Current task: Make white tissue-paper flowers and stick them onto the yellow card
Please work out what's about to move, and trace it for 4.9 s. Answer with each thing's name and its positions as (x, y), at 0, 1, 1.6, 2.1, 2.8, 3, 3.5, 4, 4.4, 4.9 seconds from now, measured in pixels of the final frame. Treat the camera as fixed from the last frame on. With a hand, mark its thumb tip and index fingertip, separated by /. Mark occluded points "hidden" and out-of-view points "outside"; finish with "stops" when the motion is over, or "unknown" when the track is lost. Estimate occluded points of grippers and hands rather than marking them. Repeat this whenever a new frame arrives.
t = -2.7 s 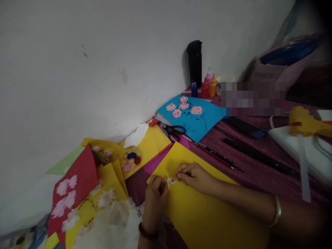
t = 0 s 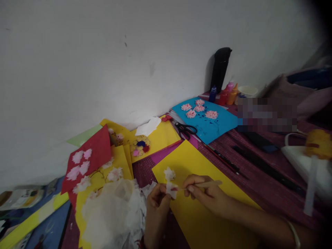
thin wooden stick tool: (198, 185) (200, 171) (199, 165) (191, 182) (190, 185) (196, 174) (203, 203) outside (196, 198) (196, 195)
small white tissue piece: (171, 190) (177, 185) (180, 175) (174, 178) (169, 176) (172, 176) (168, 176) hidden hidden hidden
small white tissue piece: hidden hidden hidden hidden hidden hidden hidden (159, 232) (162, 196) (172, 188)
left hand: (169, 194)/(169, 197) (174, 185)/(174, 186) (173, 177)/(177, 178) (170, 173)/(173, 175) (171, 177)/(174, 175) (169, 175)/(172, 173) (150, 222)/(154, 221) (153, 230)/(160, 230) (164, 197)/(162, 196) (173, 189)/(174, 188)
right hand: (188, 186)/(183, 190) (187, 177)/(185, 182) (189, 167)/(188, 170) (183, 182)/(177, 183) (181, 185)/(175, 185) (187, 174)/(184, 180) unknown

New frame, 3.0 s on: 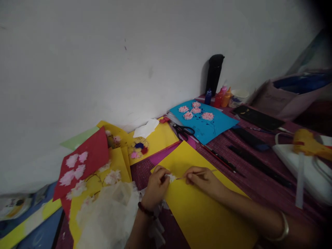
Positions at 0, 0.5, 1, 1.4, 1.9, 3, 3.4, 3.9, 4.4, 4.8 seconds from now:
thin wooden stick tool: (196, 174) (203, 201) outside (196, 197) (197, 194) (201, 187) (200, 177) (203, 172) (194, 202) (190, 201)
small white tissue piece: hidden hidden (159, 236) (163, 198) (172, 189) (182, 208) (186, 198) (180, 179) (172, 184) (172, 178)
left hand: (168, 177)/(172, 174) (150, 226)/(154, 224) (153, 234)/(160, 234) (164, 199)/(162, 197) (174, 190)/(174, 189) (182, 196)/(182, 205) (181, 205)/(181, 193) (172, 178)/(176, 181) (172, 175)/(174, 177) (171, 171)/(171, 180)

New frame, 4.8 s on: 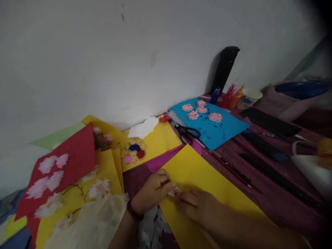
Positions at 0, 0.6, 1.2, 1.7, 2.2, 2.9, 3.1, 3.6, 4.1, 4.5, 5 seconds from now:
thin wooden stick tool: (197, 223) (222, 205) (221, 207) (247, 213) (222, 198) (222, 181) (217, 180) (207, 163) (195, 170) (191, 180) (188, 183)
small white tissue piece: hidden hidden hidden (181, 189) (189, 188) (195, 193) (193, 192) (187, 175) (180, 181) (175, 185) (172, 188)
left hand: (173, 183)/(173, 194) (150, 197)/(153, 179) outside (186, 192)/(181, 190) (189, 188)/(186, 188) (193, 195)/(192, 195) (188, 195)/(194, 195) (171, 181)/(168, 177) (170, 190)/(174, 193) (168, 189)/(171, 193) (172, 190)/(175, 188)
right hand: (184, 213)/(174, 207) (207, 208)/(200, 215) (210, 216)/(202, 217) (234, 215)/(224, 222) (216, 201)/(207, 204) (215, 183)/(206, 186) (209, 181)/(202, 188) (201, 161)/(197, 169) (188, 173)/(187, 179) (185, 180)/(181, 186) (184, 183)/(181, 188)

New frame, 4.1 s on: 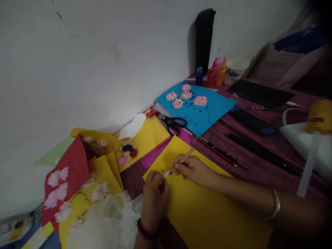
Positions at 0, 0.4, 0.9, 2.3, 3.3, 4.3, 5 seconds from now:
thin wooden stick tool: (182, 160) (180, 170) (177, 173) (175, 174) (177, 172) (181, 168) (181, 169)
small white tissue piece: (168, 174) (166, 177) (163, 180) (163, 182) (164, 181) (164, 180) (161, 184)
left hand: (163, 182)/(166, 184) (161, 182)/(164, 185) (165, 182)/(167, 180) (156, 179)/(161, 177) (161, 180)/(164, 180) (163, 183)/(167, 179) (140, 214)/(145, 206)
right hand: (175, 165)/(175, 171) (174, 171)/(171, 177) (173, 174)/(171, 179) (171, 175)/(166, 180) (171, 172)/(169, 178) (174, 173)/(174, 179) (174, 176)/(173, 181)

